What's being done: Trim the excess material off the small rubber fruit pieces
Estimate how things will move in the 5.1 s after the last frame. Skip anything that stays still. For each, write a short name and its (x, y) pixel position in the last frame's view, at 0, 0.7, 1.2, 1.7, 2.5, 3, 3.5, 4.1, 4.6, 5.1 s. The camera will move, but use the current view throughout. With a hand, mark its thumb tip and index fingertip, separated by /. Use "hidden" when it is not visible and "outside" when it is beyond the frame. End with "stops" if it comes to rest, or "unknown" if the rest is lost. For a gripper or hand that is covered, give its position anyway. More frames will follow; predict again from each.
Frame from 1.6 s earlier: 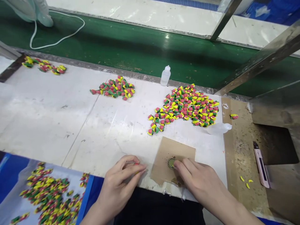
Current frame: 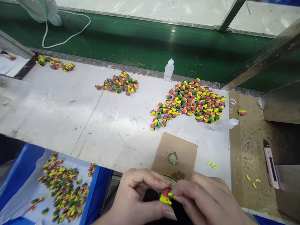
red, yellow and green rubber fruit piece: (165, 196) (171, 198) (175, 199) (181, 210) outside outside outside outside outside (146, 148)
tiny yellow rubber banana: (171, 194) (176, 197) (179, 202) hidden hidden hidden hidden hidden hidden hidden
left hand: (175, 221)/(165, 189) outside/(167, 188) outside/(168, 187) outside/(183, 203) outside outside/(203, 220) outside outside/(213, 219) outside (153, 150)/(149, 146)
right hand: (182, 193)/(175, 196) (187, 193)/(179, 201) (189, 196)/(182, 205) (192, 203)/(182, 212) outside outside outside outside outside (215, 185)/(206, 182)

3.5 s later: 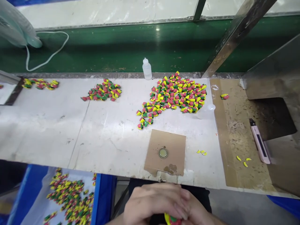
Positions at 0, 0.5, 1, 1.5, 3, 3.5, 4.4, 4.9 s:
red, yellow and green rubber fruit piece: (172, 219) (172, 211) (175, 221) (133, 147) (135, 123) stops
red, yellow and green rubber fruit piece: (84, 99) (84, 99) (84, 99) (84, 99) hidden hidden hidden (127, 164)
tiny yellow rubber banana: (199, 152) (199, 152) (199, 152) (199, 152) hidden (176, 199) (169, 201) hidden
left hand: outside/(189, 218) outside/(186, 201) outside/(188, 208) (140, 149)/(136, 146) (105, 137)/(109, 141) (169, 202)/(175, 193) (164, 212)/(171, 193) (128, 160)/(129, 159)
right hand: outside/(149, 224) (178, 217)/(167, 224) outside (202, 170)/(195, 169) unknown

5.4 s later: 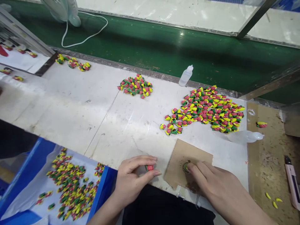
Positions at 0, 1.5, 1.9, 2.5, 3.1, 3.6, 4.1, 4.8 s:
red, yellow and green rubber fruit piece: (150, 167) (170, 204) (183, 211) (187, 214) (189, 221) (189, 224) outside outside
tiny yellow rubber banana: hidden (204, 215) (206, 219) outside outside hidden hidden hidden
left hand: (160, 168)/(156, 163) outside/(175, 194) outside/(196, 203) outside/(206, 220) outside/(198, 215) outside outside outside
right hand: (208, 174)/(190, 171) (210, 206)/(210, 216) unknown

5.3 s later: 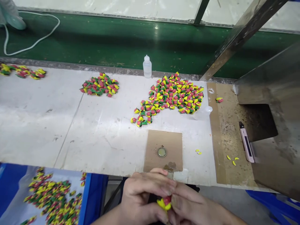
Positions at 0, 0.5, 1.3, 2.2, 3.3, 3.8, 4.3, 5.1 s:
red, yellow and green rubber fruit piece: (165, 202) (168, 217) (171, 217) (170, 200) (145, 127) stops
tiny yellow rubber banana: (200, 153) (200, 153) (200, 153) (200, 153) hidden hidden hidden (168, 194)
left hand: outside/(171, 196) outside/(189, 210) outside/(190, 202) (172, 215)/(181, 193) (87, 89)/(83, 84) (74, 82)/(74, 81) outside/(194, 213) (171, 201)/(175, 193)
right hand: (169, 212)/(167, 223) (139, 217)/(145, 216) (179, 224)/outside (187, 207)/(177, 220) unknown

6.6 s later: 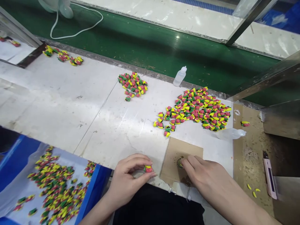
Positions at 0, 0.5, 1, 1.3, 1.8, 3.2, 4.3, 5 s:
red, yellow and green rubber fruit piece: (148, 169) (144, 158) (145, 162) (152, 179) (173, 200) (183, 207) (201, 222) outside
tiny yellow rubber banana: hidden hidden hidden (180, 165) (182, 203) (188, 207) hidden hidden
left hand: (155, 171)/(153, 167) (143, 156)/(144, 153) (150, 166)/(144, 158) (155, 185)/(155, 169) (178, 216)/(172, 191) outside/(185, 199) outside/(194, 213) outside
right hand: (201, 170)/(186, 173) (201, 168)/(187, 172) (197, 169)/(184, 172) (196, 166)/(184, 174) (196, 199)/(190, 211) (199, 206)/(187, 208) outside outside

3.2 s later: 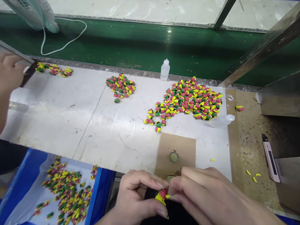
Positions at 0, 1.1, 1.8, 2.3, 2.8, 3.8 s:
red, yellow and green rubber fruit piece: (162, 196) (183, 210) outside outside outside (179, 199)
left hand: (173, 222)/(162, 189) (184, 215)/(178, 202) outside/(198, 219) outside outside (177, 199)/(176, 183)
right hand: (173, 194)/(171, 198) (192, 218)/(184, 216) outside outside (164, 224)/(159, 215) (220, 208)/(207, 224)

